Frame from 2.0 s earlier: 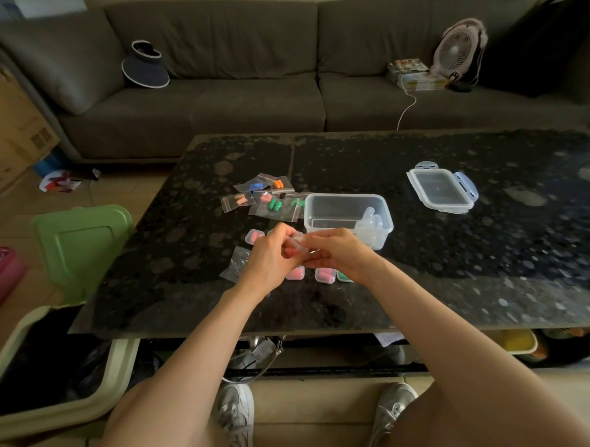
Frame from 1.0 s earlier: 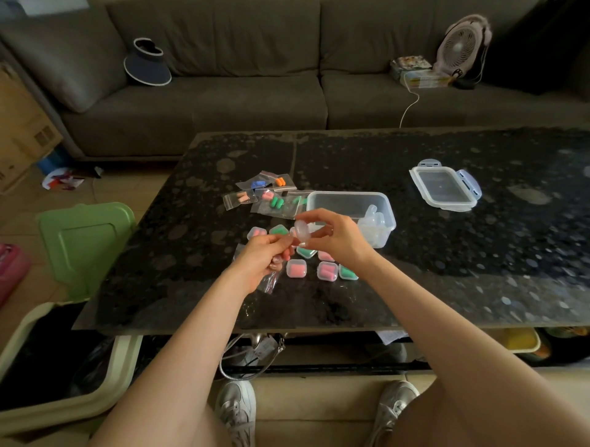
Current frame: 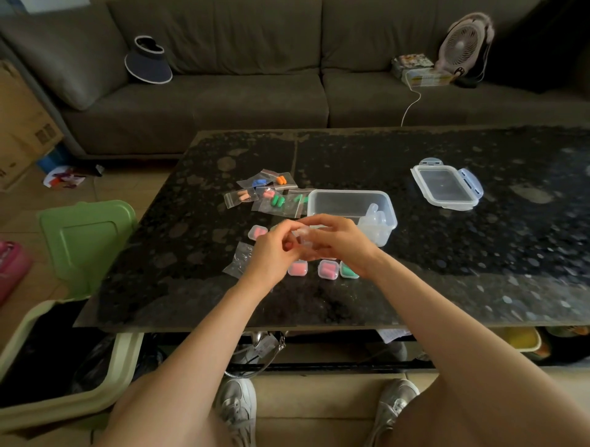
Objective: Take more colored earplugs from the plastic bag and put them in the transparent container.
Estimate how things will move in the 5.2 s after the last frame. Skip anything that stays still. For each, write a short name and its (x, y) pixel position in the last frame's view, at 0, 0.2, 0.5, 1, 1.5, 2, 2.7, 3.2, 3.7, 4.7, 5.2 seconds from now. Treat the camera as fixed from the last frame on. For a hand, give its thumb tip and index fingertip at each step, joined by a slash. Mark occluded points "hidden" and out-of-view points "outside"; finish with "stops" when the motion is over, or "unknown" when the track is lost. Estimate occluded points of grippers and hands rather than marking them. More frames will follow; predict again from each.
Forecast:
small clear earplug case: (301, 235) (307, 227) (303, 228) (300, 231) (299, 232) (303, 230) (303, 238) (307, 222) (304, 221) (301, 223) (300, 230)
pair of pink earplugs: hidden hidden hidden hidden hidden hidden (283, 217) (286, 217) (292, 223) (294, 223) (297, 231)
left hand: (307, 241)/(306, 225) (291, 230)/(297, 226) (286, 222)/(296, 238) (304, 224)/(305, 239) (300, 219)/(304, 234) (292, 220)/(296, 226) (287, 219)/(283, 212) (294, 220)/(286, 215) (290, 214)/(288, 219) (284, 217)/(291, 213) (302, 222)/(298, 222)
right hand: (300, 231)/(296, 225) (302, 236)/(305, 215) (296, 236)/(298, 215) (291, 241)/(290, 220) (291, 238)/(291, 221) (293, 235)/(303, 220) (295, 245)/(302, 224) (297, 231)/(308, 214) (298, 230)/(308, 209) (297, 231)/(305, 208) (294, 236)/(293, 213)

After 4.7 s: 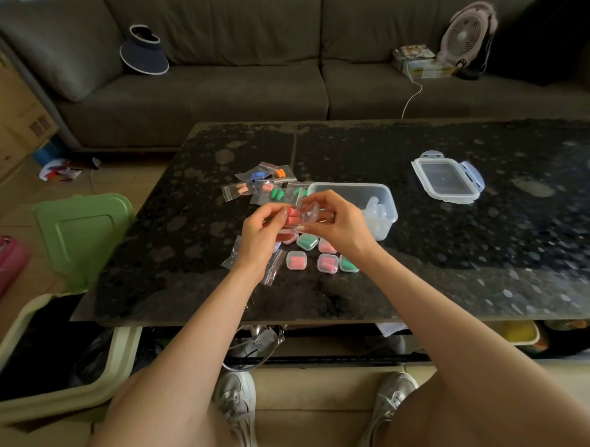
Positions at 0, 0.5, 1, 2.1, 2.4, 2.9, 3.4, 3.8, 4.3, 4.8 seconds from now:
small clear earplug case: (301, 217) (299, 223) (296, 229) (301, 219) stops
pair of pink earplugs: (293, 217) (296, 224) (293, 231) (298, 223) stops
left hand: (283, 210)/(290, 206) (302, 215)/(297, 216) (295, 225)/(286, 211) (299, 220)/(296, 217) (283, 213)/(284, 213) (293, 215)/(292, 209) (298, 224)/(290, 219) (295, 217)/(292, 215) (288, 214)/(293, 212) (295, 218)/(284, 217)
right hand: (296, 224)/(304, 200) (293, 229)/(292, 206) (291, 238)/(289, 214) (297, 228)/(302, 209) stops

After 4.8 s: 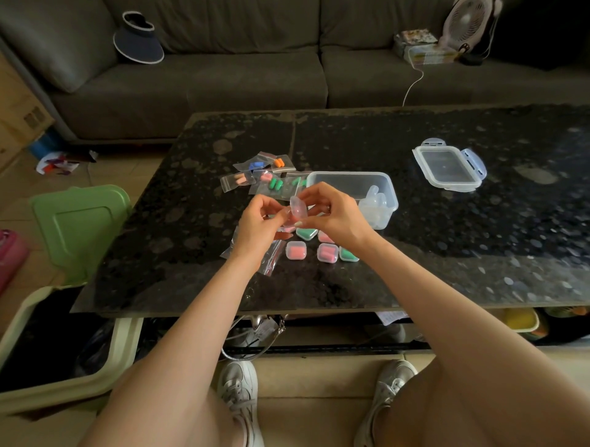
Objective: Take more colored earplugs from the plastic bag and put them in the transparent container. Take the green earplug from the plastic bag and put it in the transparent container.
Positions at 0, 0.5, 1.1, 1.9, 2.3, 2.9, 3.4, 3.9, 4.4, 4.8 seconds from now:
small clear earplug case: (296, 211) (298, 209) (296, 218) (291, 231) (289, 237) stops
pair of pink earplugs: (294, 215) (294, 215) (295, 219) (291, 231) (289, 237) stops
empty clear zip bag: (269, 258) (269, 258) (269, 258) (242, 236) (94, 244) hidden hidden hidden hidden hidden
clear zip bag for green earplugs: (275, 186) (275, 186) (275, 186) (275, 186) (275, 186) (275, 186) (275, 186) (276, 185) (267, 191) (255, 222)
pair of green earplugs: (276, 183) (276, 183) (276, 183) (276, 183) (276, 183) (276, 183) (276, 183) (277, 183) (264, 203) (254, 223)
zip bag with green earplugs: (299, 182) (299, 182) (299, 182) (299, 182) (299, 182) (299, 182) (299, 182) (299, 182) (283, 191) (283, 200)
left hand: (294, 207)/(283, 206) (293, 211)/(287, 214) (297, 212)/(288, 211) (241, 233)/(237, 235) (67, 243)/(64, 241) (44, 326)/(53, 332) (221, 208)/(227, 206) (280, 202)/(292, 193) (259, 185)/(260, 184) (258, 192)/(249, 193)
right hand: (292, 220)/(299, 199) (293, 216)/(300, 197) (290, 222)/(293, 205) (268, 223)/(266, 212) (187, 253)/(184, 240) (175, 276)/(167, 267) (244, 222)/(240, 215) (297, 206)/(291, 199) (297, 204)/(294, 196) (295, 212)/(295, 202)

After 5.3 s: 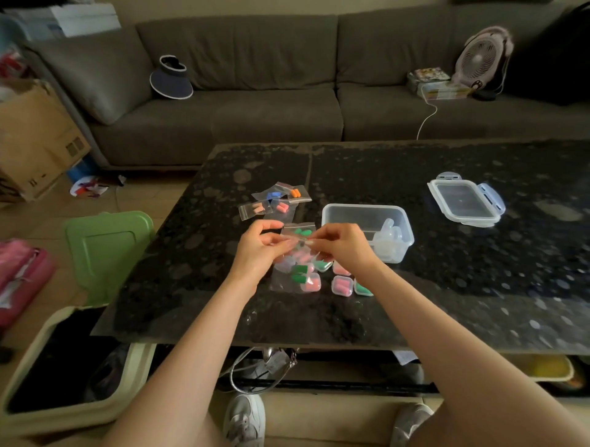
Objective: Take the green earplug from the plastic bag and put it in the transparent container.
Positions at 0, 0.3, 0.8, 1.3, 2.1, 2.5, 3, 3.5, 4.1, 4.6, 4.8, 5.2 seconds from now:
clear zip bag for green earplugs: (294, 265) (293, 265) (289, 271) (292, 259) (291, 264) (290, 257) (292, 255) (292, 250) (296, 253) (297, 252) (293, 253) (274, 272)
pair of green earplugs: (300, 274) (294, 277) (289, 281) (287, 273) (284, 271) (279, 260) (289, 255) (293, 249) (297, 248) (303, 243) (308, 243) (316, 249)
left hand: (293, 242)/(284, 224) (296, 246)/(288, 232) (303, 250)/(290, 241) (290, 235)/(294, 243) (279, 225)/(280, 241) (281, 247)/(282, 247) (289, 258)/(286, 252) (290, 247)/(289, 251) (290, 253)/(292, 247) (296, 252)/(291, 253) (282, 248)/(280, 248) (258, 274)/(240, 256)
right hand: (309, 242)/(308, 241) (302, 249)/(306, 241) (295, 259)/(298, 256) (309, 235)/(306, 247) (316, 265)/(295, 252) (308, 253)/(298, 257) (304, 252)/(298, 250) (305, 254)/(300, 244) (306, 253)/(303, 249) (308, 254)/(304, 252) (313, 252)/(311, 247) (313, 252)/(318, 246)

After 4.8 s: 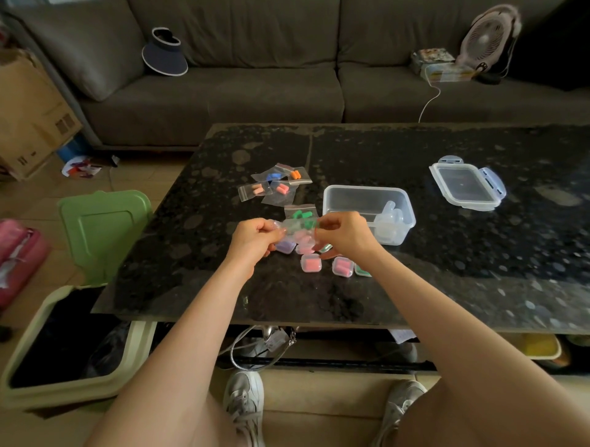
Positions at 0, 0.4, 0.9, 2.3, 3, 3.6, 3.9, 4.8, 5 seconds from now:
clear zip bag for green earplugs: (295, 233) (274, 252) (251, 256) stops
pair of green earplugs: (310, 224) (318, 230) (318, 227) (323, 222) (313, 221) (304, 215) (304, 224) (306, 225) (304, 219)
small clear earplug case: hidden hidden hidden (372, 200) (329, 217) (318, 214) (317, 222) (322, 220) (323, 216)
left hand: (283, 228)/(282, 229) (258, 255)/(240, 237) (317, 216)/(309, 218) (327, 216)/(329, 211) (324, 222)/(324, 209) (323, 222)/(312, 202) (329, 230)/(314, 218) (326, 229)/(317, 221) (320, 223)/(313, 213)
right hand: (314, 233)/(313, 228) (314, 233)/(319, 227) (312, 226)/(313, 213) (375, 195)/(367, 188) (327, 220)/(325, 208) (319, 204)/(315, 219) (316, 209)/(315, 221) (321, 213)/(319, 214) (327, 208)/(322, 207)

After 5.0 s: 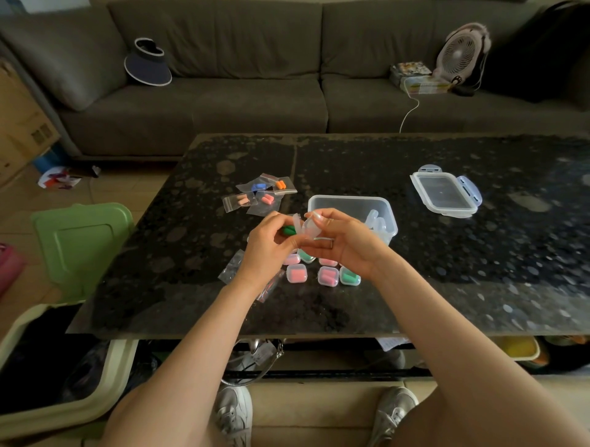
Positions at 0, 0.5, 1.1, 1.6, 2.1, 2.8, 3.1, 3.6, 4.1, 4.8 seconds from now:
clear zip bag for green earplugs: (235, 269) (235, 269) (235, 269) (235, 269) (235, 269) (235, 269) (235, 269) (235, 269) (235, 269) (218, 249)
pair of green earplugs: (289, 230) (280, 222) (295, 232) (294, 229) (300, 234) (304, 231) (302, 232) (303, 236) (303, 247) (295, 247)
small clear earplug case: (307, 227) (314, 231) (308, 233) (310, 227) (303, 231) (305, 229) (303, 231) (303, 232) (303, 245) (295, 246)
left hand: (304, 234)/(297, 224) (280, 226)/(283, 212) (297, 236)/(298, 225) (296, 232)/(298, 223) (301, 239)/(295, 222) (293, 223)/(306, 215) (298, 226)/(302, 220) (304, 225)/(301, 220) (293, 255)/(272, 247) (218, 236)/(218, 241)
right hand: (311, 219)/(306, 218) (312, 225)/(312, 222) (309, 227)/(302, 226) (310, 218)/(304, 219) (302, 225)/(301, 224) (308, 229)/(306, 224) (307, 230)/(303, 222) (303, 232)/(305, 217) (300, 238)/(304, 229) (280, 237)/(276, 233)

